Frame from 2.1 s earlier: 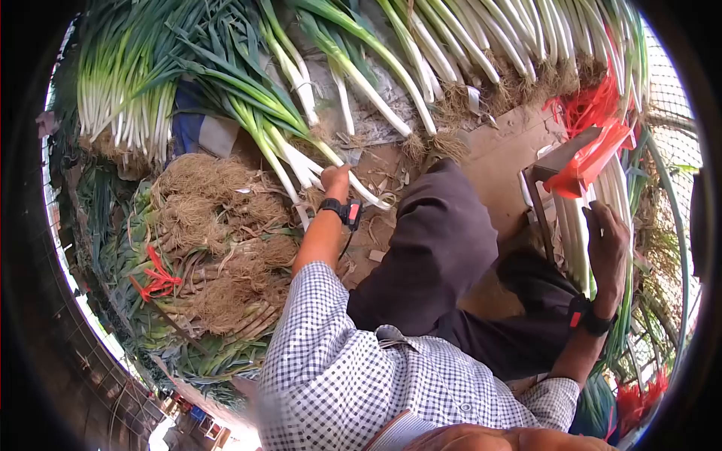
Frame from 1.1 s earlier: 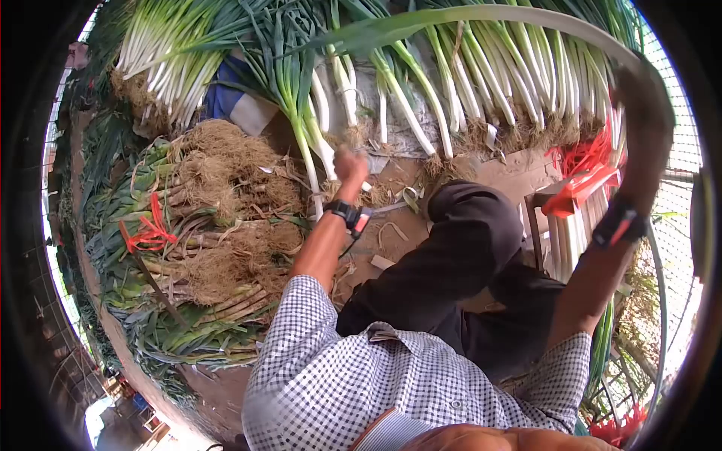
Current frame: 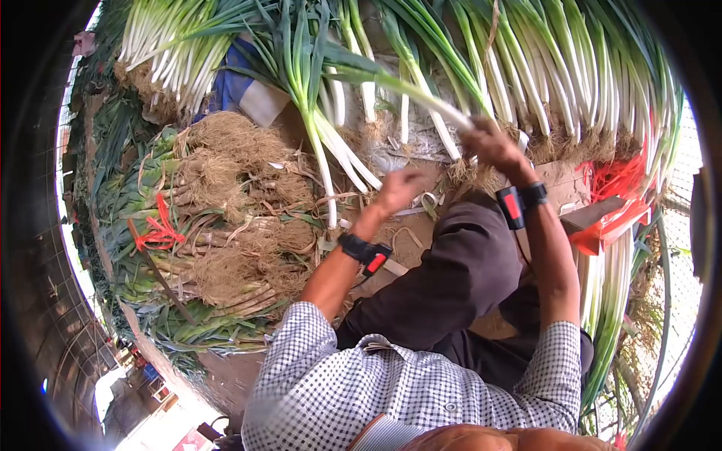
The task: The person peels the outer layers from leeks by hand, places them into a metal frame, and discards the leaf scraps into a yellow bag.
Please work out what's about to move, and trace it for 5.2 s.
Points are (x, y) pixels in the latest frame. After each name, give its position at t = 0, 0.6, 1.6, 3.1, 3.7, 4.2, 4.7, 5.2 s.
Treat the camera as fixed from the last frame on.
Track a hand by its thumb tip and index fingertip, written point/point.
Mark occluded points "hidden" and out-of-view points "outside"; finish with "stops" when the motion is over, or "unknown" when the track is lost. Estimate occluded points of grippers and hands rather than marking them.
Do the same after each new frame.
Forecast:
long straight leek: (400, 87) (508, 95) (499, 107) (439, 123) (521, 183) hidden (638, 394) (597, 316)
thick broad-leaved leek: (320, 122) (350, 113) (473, 95) stops
slender leek: (317, 147) (317, 147) (296, 122) (324, 123) stops
left hand: (423, 181)/(420, 171) (400, 167)/(398, 169) (346, 168)/(346, 174) (374, 89)/(393, 90) (462, 228)/(480, 169) (607, 368)/(619, 351) (582, 323)/(590, 320) (608, 265)/(610, 263)
right hand: (476, 124)/(460, 133) (488, 156)/(482, 159) (512, 192)/(514, 184) (517, 213)/(505, 210) (593, 300)/(604, 257) unknown

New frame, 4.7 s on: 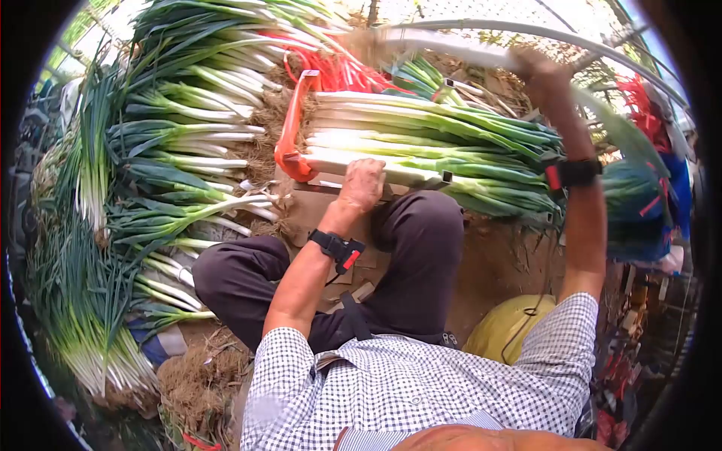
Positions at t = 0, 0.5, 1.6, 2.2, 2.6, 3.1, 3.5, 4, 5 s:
long straight leek: (530, 65) (427, 136) (427, 134) (405, 131) (395, 131) (402, 119) (402, 119) hidden hidden
left hand: (381, 175)/(383, 164) (351, 127)/(352, 125) (347, 121)/(329, 103) (351, 109)/(346, 104) (348, 116)/(335, 108) (161, 265)/(156, 261) (232, 299)/(237, 302) (204, 285)/(206, 289) (202, 260)/(200, 265)
right hand: (519, 69)/(514, 51) (409, 139)/(405, 121) (442, 131)/(443, 119) (437, 127)/(432, 119) (438, 131)/(430, 122) (439, 120)/(433, 112) (351, 122)/(341, 116) (310, 183)/(302, 178) (296, 190)/(288, 185)

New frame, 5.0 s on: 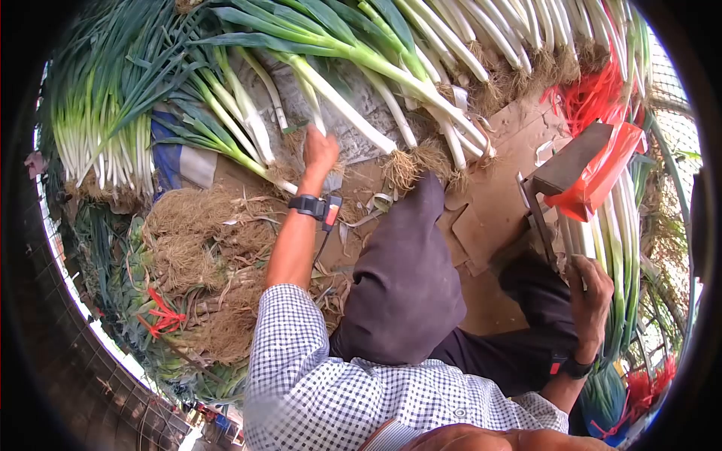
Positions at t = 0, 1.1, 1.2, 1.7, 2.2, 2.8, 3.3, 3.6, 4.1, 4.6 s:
thick leek with bushy roots: (322, 87) (417, 261) (438, 230) (676, 307) hidden (659, 365) (618, 288) (605, 272) (597, 259) (595, 251)
left hand: (326, 125)/(315, 126) (496, 361)/(515, 335) (525, 396)/(533, 374) (485, 373)/(520, 325) unknown
right hand: (572, 270)/(576, 261) (493, 243)/(502, 224) (474, 272)/(479, 250) unknown

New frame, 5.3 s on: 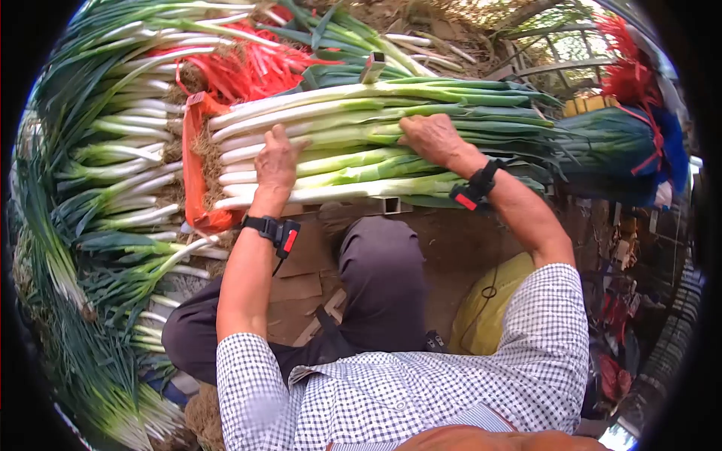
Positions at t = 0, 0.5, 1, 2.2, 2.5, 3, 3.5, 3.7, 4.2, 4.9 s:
thick leek with bushy roots: (355, 135) (370, 133) (385, 129) (385, 129) (385, 129) (385, 129) hidden hidden hidden hidden
long green leek leaf: hidden hidden (484, 113) (495, 115) (487, 114) (559, 101) (621, 336) (599, 371) hidden hidden
left hand: (309, 143)/(282, 136) (304, 143)/(279, 131) (345, 141)/(326, 114) (347, 143)/(328, 119) (349, 143)/(329, 122) (346, 142)/(327, 119) (328, 129)/(314, 103) (323, 135)/(315, 104) (139, 229)/(127, 193) (288, 371)/(290, 371)
right hand: (402, 141)/(413, 132) (421, 141)/(433, 135) (509, 106)/(509, 101) (536, 121)/(539, 119) (547, 133)/(547, 133) (672, 174)/(669, 154) (641, 376)/(646, 368) (620, 376)/(622, 369) (543, 316)/(549, 308) (230, 305)/(220, 305)

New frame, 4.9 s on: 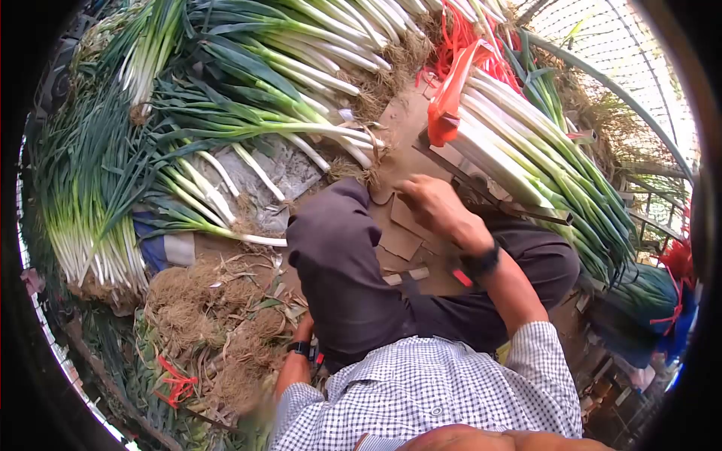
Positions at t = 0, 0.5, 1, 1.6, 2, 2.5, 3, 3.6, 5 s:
thick broad-leaved leek: (276, 126) (276, 126) (257, 139) hidden (456, 145) hidden (580, 212) (569, 218) (599, 193)
left hand: (325, 309)/(323, 311) (289, 247)/(284, 237) (259, 140)/(260, 129) unknown
right hand: (417, 200)/(403, 192) (356, 142)/(360, 140) (417, 155)/(416, 162) unknown

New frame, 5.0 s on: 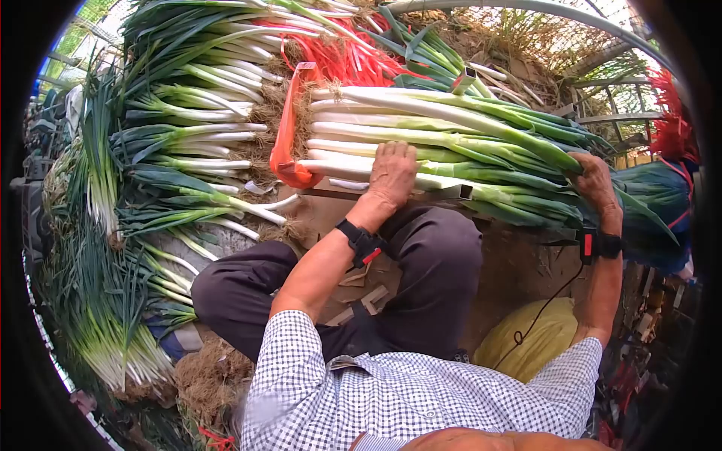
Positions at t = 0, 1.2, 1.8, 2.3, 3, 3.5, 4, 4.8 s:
thick broad-leaved leek: (508, 133) (467, 144) (467, 147) (461, 148) (452, 146) (452, 150) (446, 149) (459, 149)
left hand: (415, 164)/(411, 156) (407, 163)/(400, 159) (452, 165)/(451, 161) (448, 166)/(449, 164) (445, 167)/(452, 163) (444, 169)/(453, 161) (438, 174)/(447, 166) (400, 150)/(394, 143)
right hand: (568, 171)/(566, 155) (508, 161)/(507, 154) (508, 163)/(506, 157) (505, 165)/(502, 157) (499, 166)/(485, 146) (493, 170)/(487, 157) (489, 167)/(487, 161) (502, 141)/(506, 127)

